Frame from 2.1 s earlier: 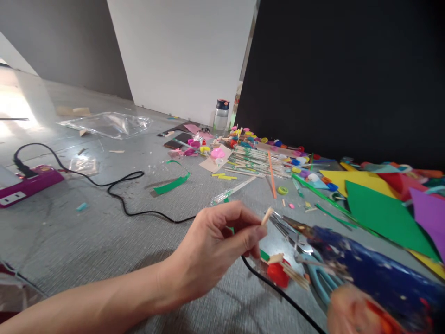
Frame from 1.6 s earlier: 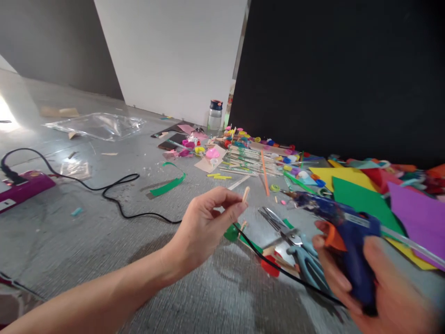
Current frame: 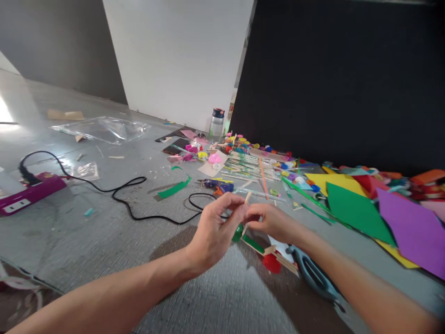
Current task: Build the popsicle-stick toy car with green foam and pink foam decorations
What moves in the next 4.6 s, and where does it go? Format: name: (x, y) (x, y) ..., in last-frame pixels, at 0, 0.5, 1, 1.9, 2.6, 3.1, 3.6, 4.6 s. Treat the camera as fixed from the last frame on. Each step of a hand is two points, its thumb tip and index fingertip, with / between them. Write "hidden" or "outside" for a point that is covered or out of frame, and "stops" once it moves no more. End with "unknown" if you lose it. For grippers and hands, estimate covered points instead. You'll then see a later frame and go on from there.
short wooden stick: (247, 200) (267, 222) (278, 237) (280, 239) (279, 242) (278, 240) (279, 243) (276, 236)
small orange tube piece: hidden hidden (296, 240) (296, 240) (292, 243) (291, 239) (290, 242) (287, 233)
left hand: (246, 208)/(248, 215) (260, 227)/(263, 230) (270, 241)/(272, 242) (272, 244)/(275, 246) (271, 249)/(275, 248) (273, 244)/(275, 247) (272, 248)/(275, 249) (270, 241)/(276, 245)
right hand: (242, 222)/(247, 224) (272, 218)/(268, 221) (301, 242)/(299, 244) (298, 241)/(300, 245) (296, 244)/(296, 249) (298, 238)/(298, 244) (295, 240)/(296, 250) (307, 235)/(299, 232)

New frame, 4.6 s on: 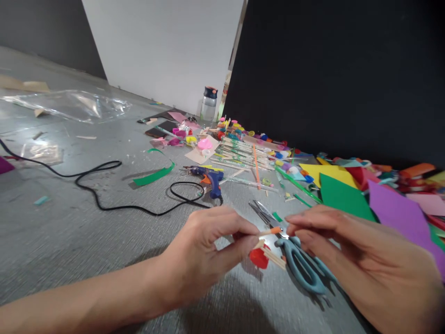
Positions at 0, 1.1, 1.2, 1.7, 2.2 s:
short wooden stick: (263, 233) (269, 245) (268, 245) (259, 234) (245, 213)
small orange tube piece: (275, 230) (280, 242) (280, 242) (263, 222) (244, 202)
left hand: (255, 239)/(262, 244) (268, 253)/(270, 263) (268, 252)/(269, 263) (271, 243)/(266, 249) (257, 220)/(245, 227)
right hand: (299, 233)/(290, 230) (278, 239)/(280, 256) (278, 239)/(280, 256) (301, 215)/(295, 218) (288, 201)/(288, 209)

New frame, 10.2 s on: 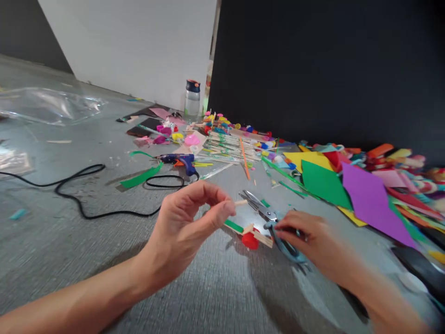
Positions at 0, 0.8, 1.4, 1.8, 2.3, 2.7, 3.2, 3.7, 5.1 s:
short wooden stick: (237, 203) (258, 250) (261, 255) (261, 256) (260, 256) (261, 255) (259, 251) (260, 254) (265, 250)
small orange tube piece: hidden (241, 246) (243, 251) (243, 252) (243, 251) (243, 249) (243, 247) (243, 249) (255, 245)
small orange tube piece: hidden (273, 250) (272, 258) (270, 259) (268, 258) (267, 258) (269, 255) (267, 256) (275, 254)
left hand: (234, 202)/(231, 207) (257, 248)/(255, 251) (259, 253)/(258, 256) (260, 255)/(259, 257) (260, 254)/(260, 257) (259, 255)/(259, 259) (262, 250)/(258, 253) (263, 254)/(257, 257) (271, 258)/(265, 247)
right hand: (277, 229)/(276, 234) (283, 251)/(279, 253) (284, 257)/(280, 263) (278, 260)/(276, 266) (276, 260)/(273, 266) (276, 260)/(269, 265) (278, 257)/(272, 258) (278, 256)/(271, 257) (279, 255)/(276, 260)

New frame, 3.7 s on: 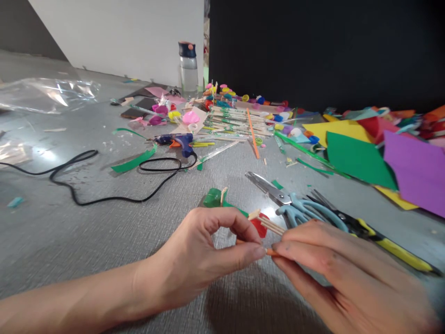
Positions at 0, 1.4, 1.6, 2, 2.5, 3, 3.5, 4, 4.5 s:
short wooden stick: (262, 250) (268, 246) (269, 245) (266, 243) (269, 240) (256, 229) (205, 169) (200, 173) (209, 185)
small orange tube piece: (240, 242) (254, 239) (256, 237) (254, 235) (256, 231) (241, 215) (195, 157) hidden hidden
small orange tube piece: (271, 252) (283, 252) (283, 253) (280, 252) (282, 247) (268, 242) (214, 181) (207, 179) (215, 190)
left hand: (266, 250)/(257, 253) (276, 258)/(268, 242) (280, 262)/(272, 239) (267, 246)/(265, 246) (276, 254)/(270, 231) (261, 226)/(255, 226) (213, 165)/(205, 171) (212, 164)/(205, 171) (218, 176)/(213, 185)
right hand: (287, 253)/(277, 254) (288, 252)/(284, 260) (285, 252)/(282, 262) (282, 251)/(280, 265) (287, 248)/(285, 260) (302, 227)/(291, 231) (293, 212)/(291, 222) (293, 205)/(288, 208) (262, 228)/(257, 198)

